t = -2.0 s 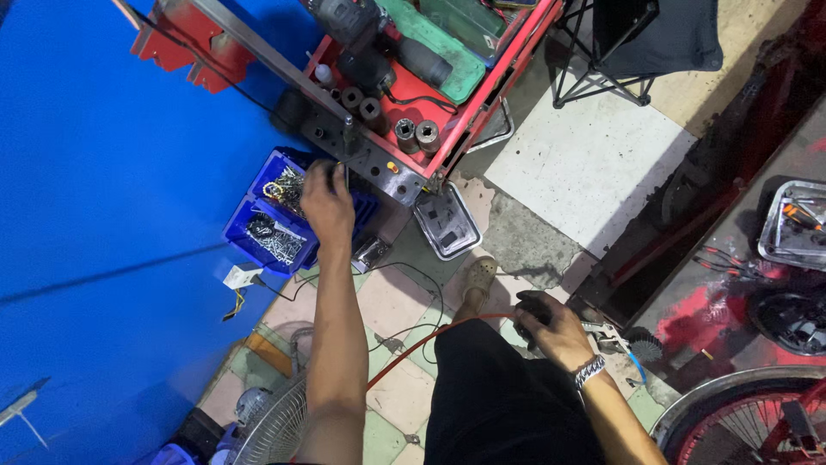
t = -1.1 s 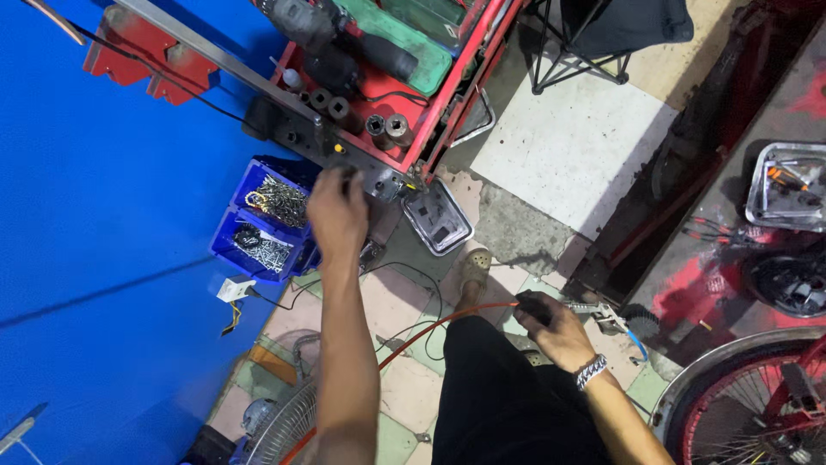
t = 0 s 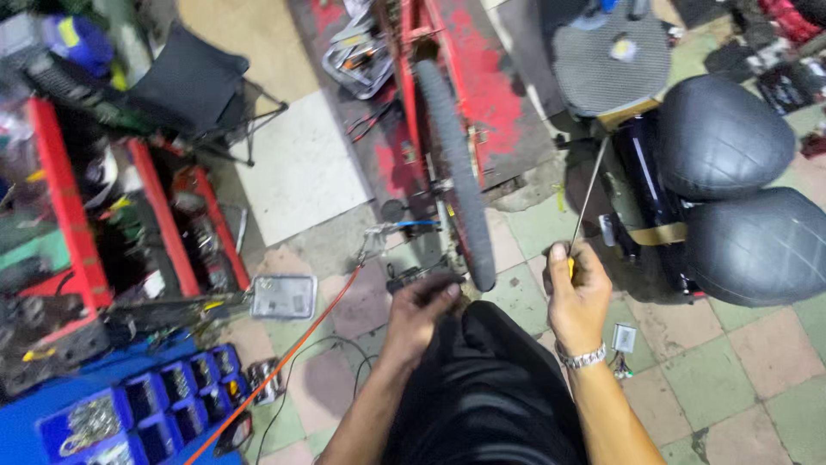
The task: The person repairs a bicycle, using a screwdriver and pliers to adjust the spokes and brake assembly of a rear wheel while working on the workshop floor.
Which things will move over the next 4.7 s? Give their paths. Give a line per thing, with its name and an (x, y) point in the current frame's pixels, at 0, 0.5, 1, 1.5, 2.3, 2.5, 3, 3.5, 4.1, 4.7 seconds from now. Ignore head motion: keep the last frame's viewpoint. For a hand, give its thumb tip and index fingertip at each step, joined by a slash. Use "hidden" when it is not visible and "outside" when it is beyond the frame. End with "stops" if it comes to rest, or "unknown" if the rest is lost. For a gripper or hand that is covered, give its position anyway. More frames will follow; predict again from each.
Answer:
long screwdriver with yellow-orange handle: (581, 222) (604, 157) (502, 104) (500, 101) (495, 108) (497, 107) (493, 104) (494, 103) (541, 95) (539, 98)
left hand: (454, 291)/(458, 282) (564, 213)/(555, 205) (516, 143)/(506, 145) (509, 138)/(496, 138) (474, 139)/(463, 138) (477, 146)/(465, 142) (481, 146)/(469, 143) (491, 135)/(468, 134) (484, 136)/(468, 140) (483, 132)/(470, 140)
right hand: (555, 246)/(543, 252) (587, 167)/(576, 166) (501, 131)/(503, 136) (503, 134)/(498, 137) (507, 122)/(485, 126) (507, 123)/(485, 128) (506, 125)/(488, 131) (506, 129)/(500, 136) (559, 100)/(541, 102) (552, 99)/(538, 104)

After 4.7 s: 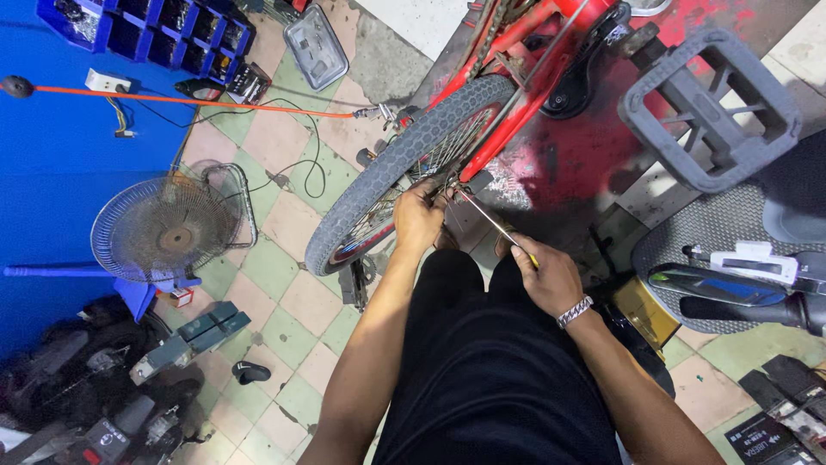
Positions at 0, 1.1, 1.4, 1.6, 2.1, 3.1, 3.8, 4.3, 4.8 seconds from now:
left hand: (451, 192)/(441, 181) (450, 192)/(443, 182) (452, 192)/(445, 175) (450, 194)/(444, 180) (450, 194)/(444, 182) (450, 196)/(445, 186) (446, 196)/(444, 184) (431, 206)/(442, 178) (431, 206)/(438, 180)
right hand: (514, 250)/(511, 236) (528, 253)/(533, 249) (526, 258)/(535, 255) (531, 251)/(531, 256) (527, 258)/(532, 257) (523, 257)/(530, 261) (518, 264)/(526, 261) (527, 259)/(534, 260) (527, 260)/(529, 263)

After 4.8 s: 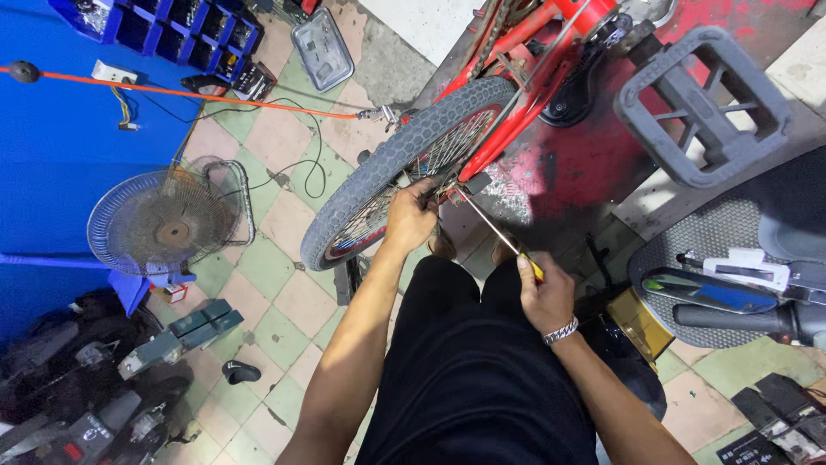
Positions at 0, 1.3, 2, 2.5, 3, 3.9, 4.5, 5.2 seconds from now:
long screwdriver with yellow-orange handle: (510, 245) (499, 244) (496, 113) (483, 120) (484, 129) (480, 142) (492, 207) (481, 238)
left hand: (430, 204)/(438, 179) (431, 198)/(441, 177) (460, 179)/(458, 168) (455, 184)/(456, 173) (452, 185)/(451, 172) (405, 206)/(405, 215) (416, 212)/(412, 207) (409, 261)/(407, 251)
right hand: (523, 262)/(525, 265) (514, 254)/(508, 263) (483, 130)/(492, 131) (472, 138)/(482, 142) (464, 155)/(473, 150) (454, 171)/(461, 155) (470, 219)/(473, 222) (462, 238)/(456, 233)

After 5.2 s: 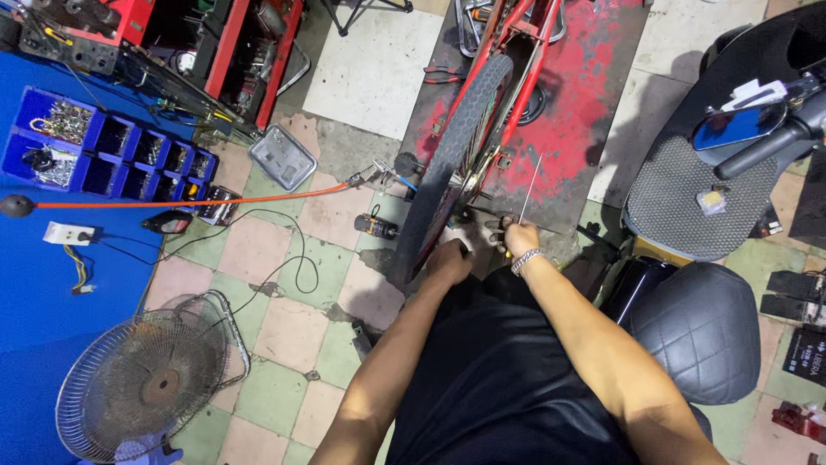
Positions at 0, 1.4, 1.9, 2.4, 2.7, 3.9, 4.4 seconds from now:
long screwdriver with yellow-orange handle: (524, 211) (508, 209) (510, 213) (514, 207) stops
left hand: (473, 256)/(464, 252) (381, 207)/(380, 207) (419, 164)/(419, 170) (422, 163)/(421, 173) (426, 164)/(427, 174) (425, 168)/(425, 179) (422, 170)/(427, 177)
right hand: (507, 220)/(499, 218) (496, 199)/(489, 205) stops

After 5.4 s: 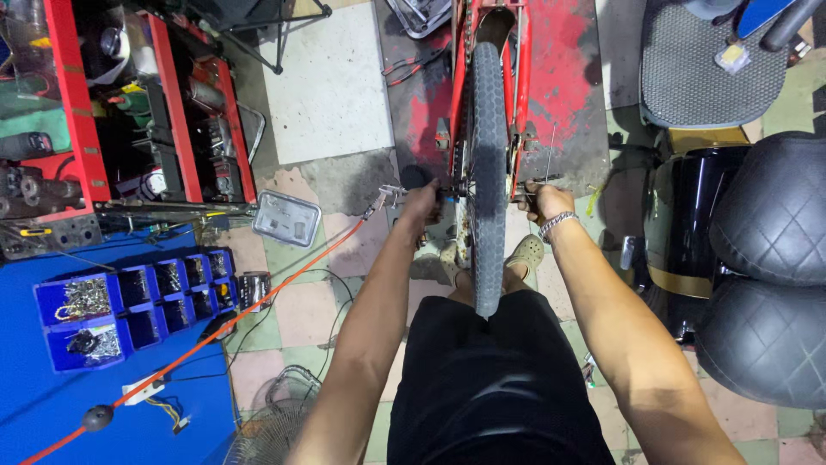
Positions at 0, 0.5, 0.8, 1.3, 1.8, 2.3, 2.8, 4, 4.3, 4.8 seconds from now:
long screwdriver with yellow-orange handle: (546, 178) (547, 176) (545, 177) (578, 296) (518, 290) (303, 249) (266, 168) (366, 25) (350, 15) (348, 12)
left hand: (437, 179)/(442, 193) (436, 173)/(443, 188) (435, 174)/(443, 188) (394, 260)/(404, 262) (377, 297)/(387, 298) (263, 272)/(268, 272) (240, 227)/(245, 226) outside outside outside
right hand: (531, 182)/(528, 185) (528, 178)/(527, 186) (528, 179)/(526, 187) (569, 263)/(560, 261) (494, 280)/(488, 274) (301, 274)/(304, 278) (262, 183)/(266, 204) (361, 14)/(356, 32) (340, 4)/(336, 18) (335, 2)/(332, 14)

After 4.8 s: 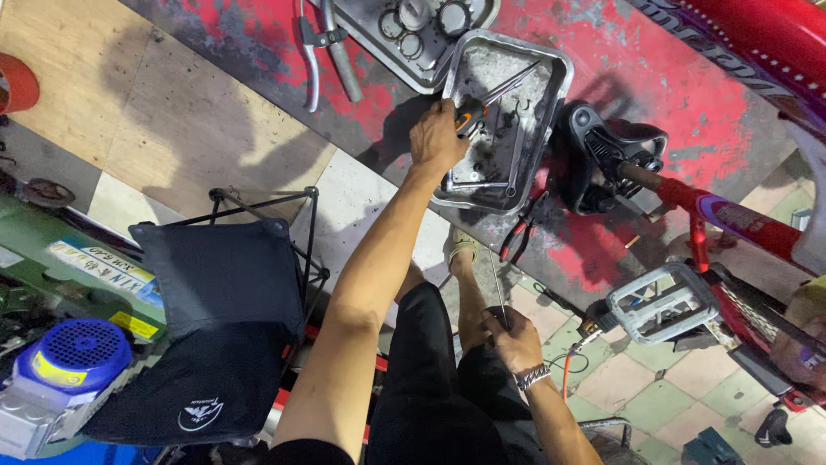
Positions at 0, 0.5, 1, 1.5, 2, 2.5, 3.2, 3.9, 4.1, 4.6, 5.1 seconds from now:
long screwdriver with yellow-orange handle: (502, 307) (508, 314) (535, 308) (530, 303) (531, 314) (513, 331) outside outside outside outside outside
orange and black handled tool: (467, 119) (470, 148) (470, 148) (470, 148) (470, 148) (470, 148) (470, 148) (470, 148) (470, 148) hidden hidden
small metal axle fittings: hidden hidden (499, 195) (500, 298) (510, 310) (480, 333) outside outside outside outside outside
left hand: (464, 137)/(450, 112) (504, 138)/(505, 124) (509, 198)/(500, 191) (491, 300)/(491, 294) (478, 168)/(477, 165) (480, 305)/(467, 295) outside outside outside outside outside
right hand: (485, 315)/(483, 320) (494, 321)/(493, 325) (515, 311)/(512, 314) (502, 299)/(503, 306) (510, 309)/(507, 308) (487, 339)/(484, 335) outside outside outside outside outside

